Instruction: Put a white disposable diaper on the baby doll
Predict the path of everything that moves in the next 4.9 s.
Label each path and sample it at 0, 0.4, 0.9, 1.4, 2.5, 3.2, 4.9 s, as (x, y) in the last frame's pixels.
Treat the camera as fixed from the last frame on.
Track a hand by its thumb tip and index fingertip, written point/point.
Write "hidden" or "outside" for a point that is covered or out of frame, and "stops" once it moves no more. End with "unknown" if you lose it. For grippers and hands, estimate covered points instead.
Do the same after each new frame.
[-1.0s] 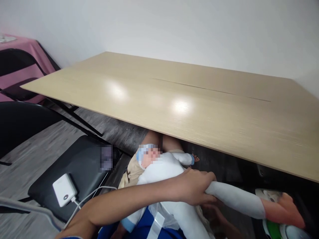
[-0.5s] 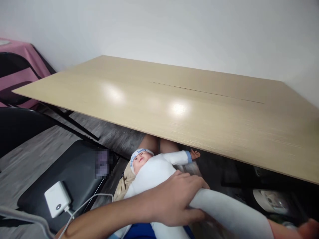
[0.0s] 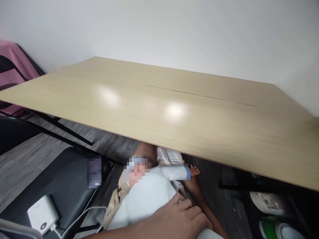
baby doll in white outfit: (155, 199) (150, 204) (165, 223) (172, 234) (186, 112) (187, 93) (187, 87)
left hand: (205, 232)/(201, 224) outside (148, 220)/(148, 215) (140, 221)/(139, 178) (165, 102)/(156, 99) (170, 86)/(162, 82) unknown
right hand: (178, 171)/(179, 169) (200, 177)/(202, 162) (171, 179)/(170, 177) (210, 197)/(203, 183) (208, 109)/(211, 111) (205, 91)/(209, 90) unknown

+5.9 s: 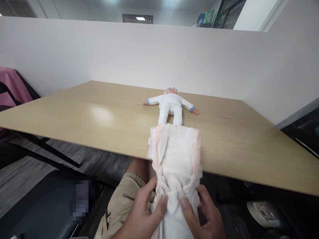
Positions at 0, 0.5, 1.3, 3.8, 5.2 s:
baby doll in white outfit: (170, 106) (170, 106) (170, 106) (170, 101) (168, 113)
white disposable diaper: (174, 183) (170, 175) (166, 171) (169, 128) (172, 108)
left hand: (166, 194)/(163, 177) (164, 177)/(162, 183) (159, 127)/(173, 121) (168, 117)/(172, 110) (166, 96)/(165, 100)

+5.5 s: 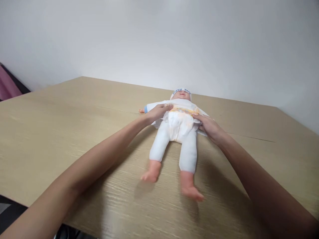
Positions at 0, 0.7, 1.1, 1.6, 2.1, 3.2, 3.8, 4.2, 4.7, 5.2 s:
white disposable diaper: (179, 124) (176, 136) (176, 141) (177, 141) (177, 141) (173, 140) (176, 142) (175, 141) (178, 140) (178, 138)
left hand: (177, 105)/(172, 112) (171, 111)/(167, 112) (202, 143)/(197, 130) (199, 146)/(197, 129) (185, 135)/(189, 120) (152, 124)/(143, 132) (168, 118)/(165, 119) (164, 117)/(162, 119) (173, 160)/(162, 157) (174, 152)/(166, 155)

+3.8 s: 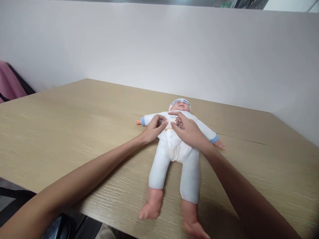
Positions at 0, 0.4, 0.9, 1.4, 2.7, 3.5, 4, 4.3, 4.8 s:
white disposable diaper: (175, 143) (174, 142) (177, 141) (177, 139) (176, 141) (177, 141) (178, 141) (180, 143) outside
left hand: (168, 120)/(165, 121) (164, 119)/(162, 121) (172, 158)/(162, 156) (173, 151)/(166, 154) (171, 147)/(170, 146) (168, 144)/(160, 135) (160, 122)/(158, 114) (162, 123)/(155, 121) outside
right hand: (173, 123)/(168, 115) (181, 125)/(178, 119) (184, 162)/(184, 160) (177, 160)/(179, 159) (182, 153)/(184, 156) (187, 156)/(189, 153) (197, 130)/(200, 122) (197, 126)/(195, 124) outside

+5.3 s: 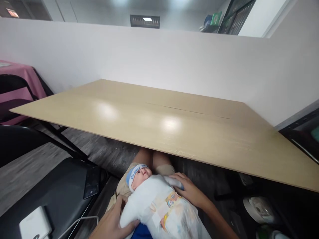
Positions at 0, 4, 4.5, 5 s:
baby doll in white outfit: (162, 206) (147, 194) (147, 197) (157, 195)
white disposable diaper: (177, 216) (169, 156) stops
left hand: (134, 217)/(130, 205) (188, 229)/(191, 222) unknown
right hand: (172, 186)/(167, 179) (185, 171)/(181, 164) (158, 183)/(157, 172) (187, 174)/(180, 161)

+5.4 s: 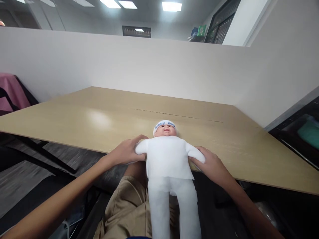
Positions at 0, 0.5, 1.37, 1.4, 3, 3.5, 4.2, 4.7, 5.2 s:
baby doll in white outfit: (168, 171) (165, 150) (171, 115) (172, 115) (168, 111) stops
white disposable diaper: (158, 177) (158, 177) (158, 177) (158, 177) (158, 177) (164, 195) hidden (147, 147) (166, 171)
left hand: (145, 155)/(147, 141) (146, 133)/(139, 128) (152, 109)/(146, 107) (152, 109)/(147, 107) (152, 179)/(151, 185) (166, 188)/(162, 186) (159, 188)/(155, 186) (160, 190)/(157, 186) (149, 175)/(153, 173)
right hand: (191, 155)/(191, 153) (189, 142)/(192, 145) (183, 113)/(186, 112) (183, 113)/(186, 112) (177, 182)/(176, 183) unknown

